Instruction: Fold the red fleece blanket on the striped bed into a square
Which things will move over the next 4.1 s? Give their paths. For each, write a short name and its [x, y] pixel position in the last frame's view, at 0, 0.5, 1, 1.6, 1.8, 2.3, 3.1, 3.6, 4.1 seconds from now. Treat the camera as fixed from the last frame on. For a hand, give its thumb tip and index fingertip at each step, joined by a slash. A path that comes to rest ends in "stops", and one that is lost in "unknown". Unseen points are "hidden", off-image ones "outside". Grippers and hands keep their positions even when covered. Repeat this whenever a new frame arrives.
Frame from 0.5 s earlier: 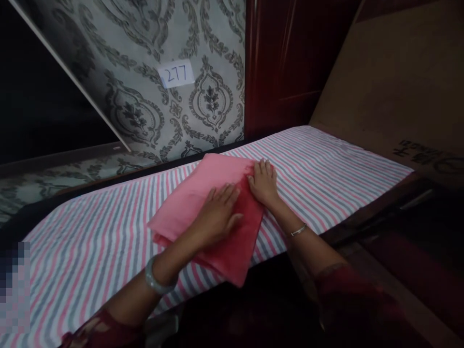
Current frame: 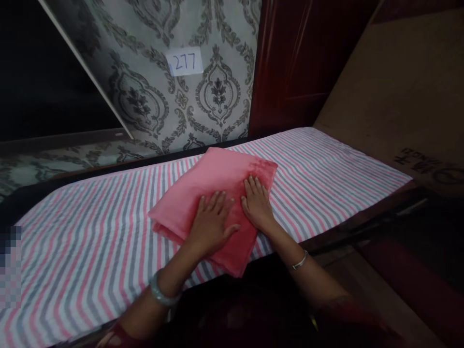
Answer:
folded red fleece blanket: [215, 205] [215, 205] [215, 205] [215, 205] [215, 205] [215, 205] [215, 205] [216, 208] [197, 206]
left hand: [236, 223]/[233, 200] [183, 210]/[179, 191] [226, 235]/[224, 208] [254, 207]/[255, 185] [241, 201]/[240, 182] [255, 167]/[255, 158] [171, 182]/[170, 184] [171, 224]/[173, 215] [149, 195]/[146, 184]
right hand: [244, 196]/[244, 180] [236, 204]/[243, 180] [225, 249]/[237, 210] [246, 195]/[251, 177] [246, 197]/[251, 179] [250, 174]/[255, 160] [254, 169]/[258, 156] [254, 161]/[257, 167] [262, 158]/[263, 164]

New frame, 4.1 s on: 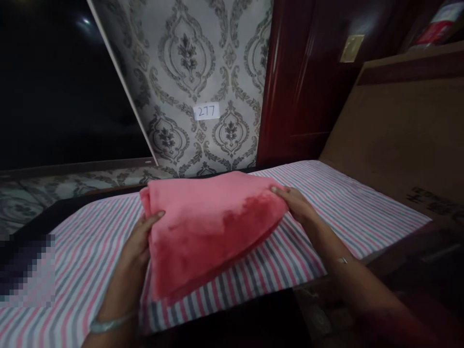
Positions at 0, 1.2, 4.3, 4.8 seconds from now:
folded red fleece blanket: [210, 227] [209, 266] hidden hidden
left hand: [170, 215]/[168, 205] [155, 197]/[148, 187] unknown
right hand: [268, 189]/[269, 194] [264, 257]/[267, 224] unknown

